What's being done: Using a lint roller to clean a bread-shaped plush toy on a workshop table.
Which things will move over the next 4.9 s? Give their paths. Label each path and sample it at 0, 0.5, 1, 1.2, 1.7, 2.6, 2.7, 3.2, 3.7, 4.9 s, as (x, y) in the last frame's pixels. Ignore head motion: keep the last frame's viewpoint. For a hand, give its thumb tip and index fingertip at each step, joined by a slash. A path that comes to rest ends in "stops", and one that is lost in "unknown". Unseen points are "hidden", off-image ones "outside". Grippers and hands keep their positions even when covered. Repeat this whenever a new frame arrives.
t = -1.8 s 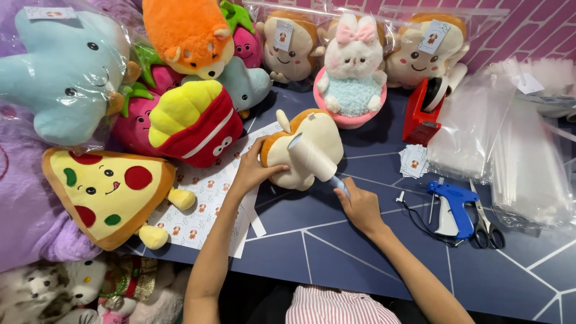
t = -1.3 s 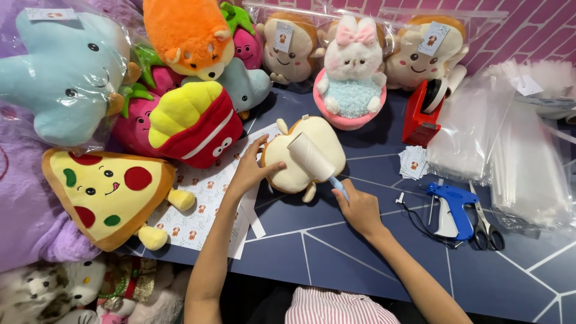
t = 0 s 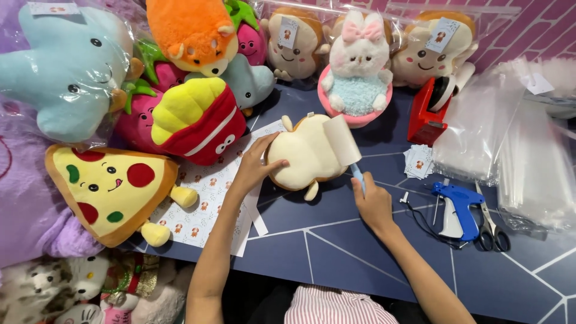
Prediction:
lint roller with blue handle: (346, 149) (347, 149) (348, 149) (319, 169) (322, 167) (328, 161) (317, 171) (320, 173) (320, 173) (340, 156)
right hand: (354, 181)/(360, 186) (354, 180)/(362, 184) (357, 180)/(364, 185) (335, 195)/(346, 197) (336, 194)/(347, 196) (342, 190)/(350, 191) (333, 198)/(344, 198) (337, 198)/(346, 199) (336, 198)/(347, 199) (353, 182)/(359, 187)

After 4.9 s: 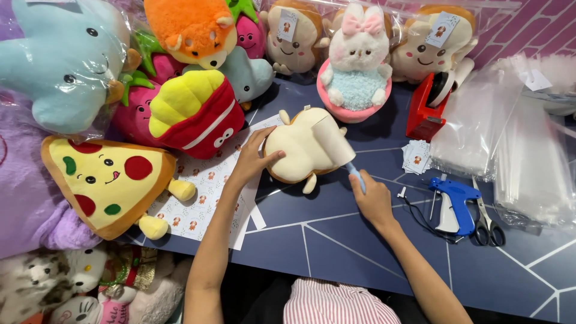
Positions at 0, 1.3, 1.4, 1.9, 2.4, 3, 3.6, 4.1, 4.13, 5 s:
lint roller with blue handle: (338, 150) (329, 157) (321, 163) (320, 165) (324, 161) (331, 155) (347, 144) (350, 143) (353, 142) (340, 149)
right hand: (351, 177)/(357, 181) (343, 182)/(350, 188) (338, 187)/(346, 190) (339, 188)/(347, 188) (341, 184)/(348, 186) (345, 179)/(353, 181) (357, 172)/(363, 180) (358, 170)/(360, 183) (358, 171)/(361, 183) (351, 175)/(358, 180)

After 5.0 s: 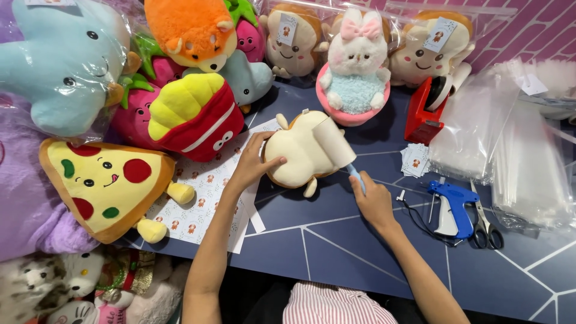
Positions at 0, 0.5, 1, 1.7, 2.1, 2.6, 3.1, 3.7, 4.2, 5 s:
lint roller with blue handle: (339, 152) (340, 149) (339, 147) (330, 157) (329, 156) (326, 159) (325, 159) (321, 162) (331, 154) (350, 143)
right hand: (351, 178)/(357, 183) (352, 176)/(357, 184) (348, 175)/(350, 184) (343, 181)/(351, 184) (341, 182)/(349, 186) (341, 184)/(349, 185) (340, 183)/(348, 184) (338, 187)/(347, 189) (342, 181)/(350, 185) (357, 171)/(362, 183)

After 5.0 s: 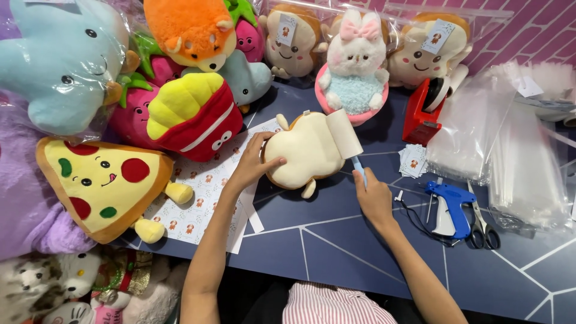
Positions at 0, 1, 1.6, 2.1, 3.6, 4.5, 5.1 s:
lint roller with blue handle: (348, 144) (334, 151) (324, 159) (326, 159) (344, 149) (315, 169) (337, 153)
left hand: (287, 161)/(275, 135) (286, 160)/(275, 136) (285, 161)/(274, 136) (285, 159)/(274, 134) (284, 156)/(273, 133) (276, 148)/(270, 132) (273, 161)/(266, 137)
right hand: (356, 171)/(360, 183) (344, 180)/(353, 183) (338, 184)/(349, 187) (339, 185)/(348, 189) (354, 177)/(361, 184) (333, 194)/(344, 195) (351, 181)/(356, 187)

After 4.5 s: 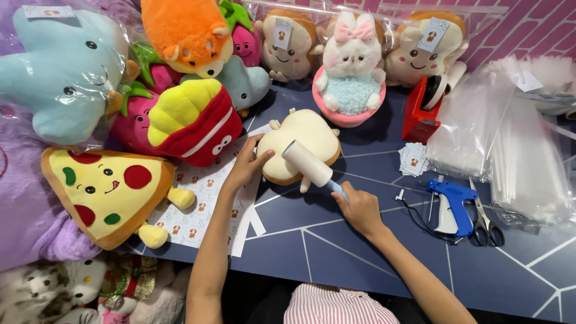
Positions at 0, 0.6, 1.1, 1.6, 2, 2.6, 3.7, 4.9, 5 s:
bread-shaped plush toy: (299, 147) (295, 151) (295, 154) (299, 156) stops
lint roller with blue handle: (315, 170) (337, 153) (350, 147) (352, 146) (356, 144) (347, 148) (351, 144) (349, 146) (340, 151)
left hand: (275, 150)/(269, 134) (273, 163)/(265, 139) (272, 169)/(265, 145) (273, 171)/(268, 146) (275, 171)/(270, 147) (276, 170)/(270, 146) (278, 168)/(272, 144) (283, 166)/(273, 141) (280, 181)/(272, 139)
right hand: (333, 194)/(344, 195) (351, 180)/(357, 186) (362, 176)/(365, 184) (363, 175)/(365, 184) (366, 171)/(367, 184) (359, 175)/(362, 186) (361, 171)/(363, 183) (358, 174)/(361, 185) (353, 178)/(359, 188)

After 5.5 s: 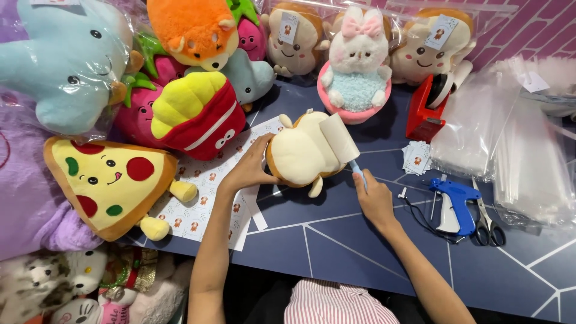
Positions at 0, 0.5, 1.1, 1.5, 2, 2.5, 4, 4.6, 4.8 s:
bread-shaped plush toy: (306, 150) (303, 143) (301, 135) (301, 135) (302, 136) (307, 145) (314, 149) stops
lint roller with blue handle: (344, 148) (330, 156) (327, 163) (321, 172) (323, 171) (326, 163) (358, 142) (355, 143) (333, 157)
left hand: (285, 187)/(277, 137) (288, 178)/(279, 131) (291, 173)/(278, 130) (290, 173)/(276, 126) (286, 175)/(276, 125) (288, 178)/(279, 127) stops
right hand: (355, 174)/(359, 186) (344, 182)/(349, 187) (345, 186)/(352, 189) (341, 193)/(350, 194) (341, 191)/(350, 194) (341, 188)/(348, 195) (365, 171)/(367, 182) (360, 171)/(366, 178) (344, 184)/(352, 188)

